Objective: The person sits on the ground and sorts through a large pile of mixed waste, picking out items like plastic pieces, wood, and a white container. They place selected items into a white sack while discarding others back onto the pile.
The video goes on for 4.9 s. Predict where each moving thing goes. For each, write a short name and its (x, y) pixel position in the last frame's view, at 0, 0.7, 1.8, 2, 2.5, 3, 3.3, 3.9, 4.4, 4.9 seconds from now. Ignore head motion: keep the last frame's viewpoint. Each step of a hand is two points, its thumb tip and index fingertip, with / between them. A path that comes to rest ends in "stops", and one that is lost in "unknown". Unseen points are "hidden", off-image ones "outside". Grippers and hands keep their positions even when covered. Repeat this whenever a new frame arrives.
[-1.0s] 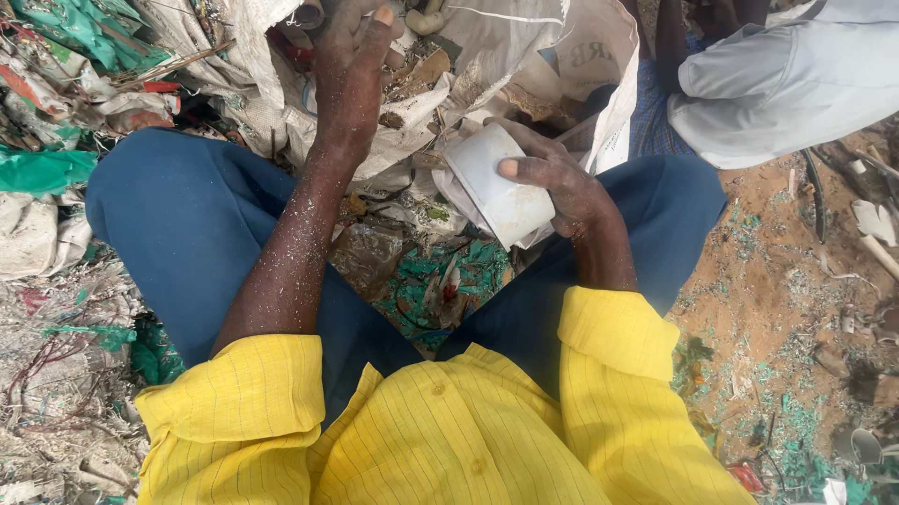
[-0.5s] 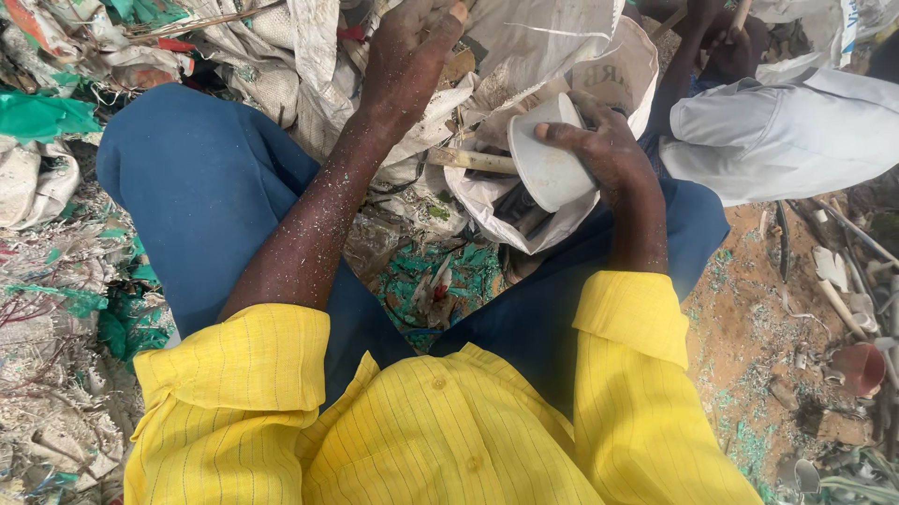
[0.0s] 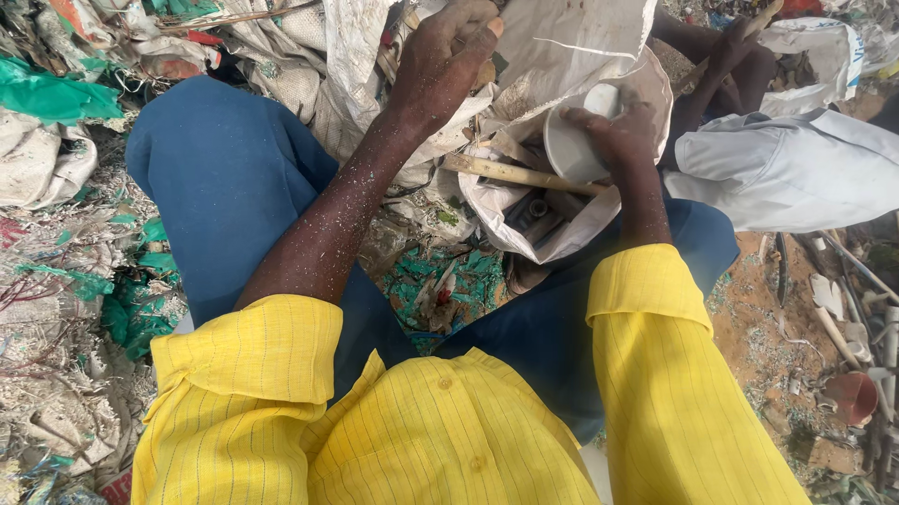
white round plastic container: (583, 136) (584, 191) (578, 164) (585, 156) (591, 144) (605, 170) (610, 163) (607, 176) (621, 149) (619, 147)
small flat brown wood piece: (482, 70) (479, 67) (470, 76) (470, 76) (461, 76) stops
left hand: (495, 32)/(491, 14) (495, 37)/(490, 16) (504, 54)/(506, 31) (505, 61)/(502, 35) (508, 82)/(503, 51) (510, 112)/(511, 74) (510, 131)/(509, 89) (496, 156)/(499, 115) (497, 162)/(496, 120) (478, 166)/(482, 125)
right hand: (569, 120)/(624, 89) (565, 142)/(598, 104) (609, 148)/(604, 146) (619, 151)/(617, 148) (617, 173)/(611, 166) (593, 177)/(580, 179) (633, 162)/(599, 163) (648, 168)/(629, 159) (647, 159)/(642, 149) (637, 161)/(634, 152)

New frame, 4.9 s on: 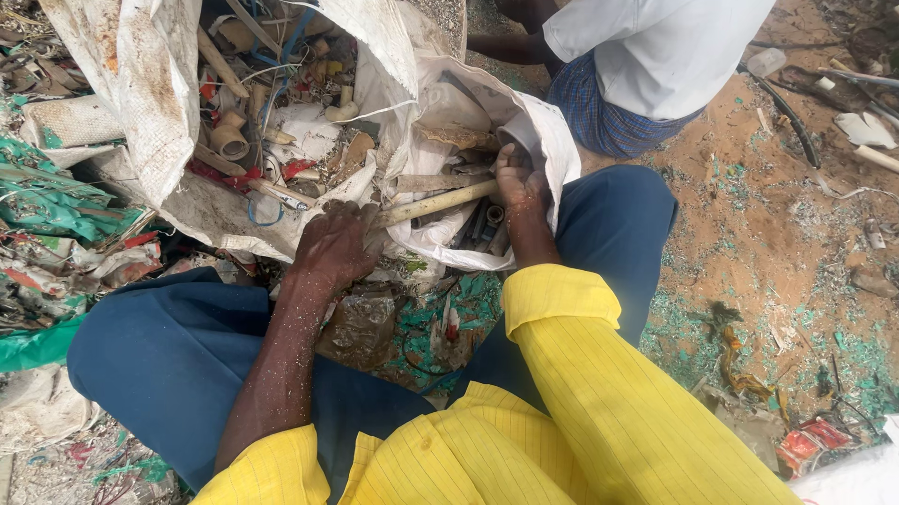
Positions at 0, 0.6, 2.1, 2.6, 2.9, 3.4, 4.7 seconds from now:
white round plastic container: (521, 143) (508, 143) (534, 162) (540, 154) (543, 147) (533, 135) (516, 165)
small white woven sack: (480, 168) (480, 168) (480, 168) (480, 168) (480, 168) (480, 168) (470, 183)
left hand: (380, 247)/(368, 210) (378, 247)/(368, 216) (377, 255)/(364, 222) (376, 255)/(363, 220) (376, 257)/(363, 220) (377, 257)/(363, 219) (420, 266)/(409, 248)
right hand: (543, 147)/(537, 139) (517, 154)/(520, 153) (532, 172)/(530, 166) (537, 174)/(535, 166) (533, 166)/(530, 160) (527, 165)/(518, 161) unknown

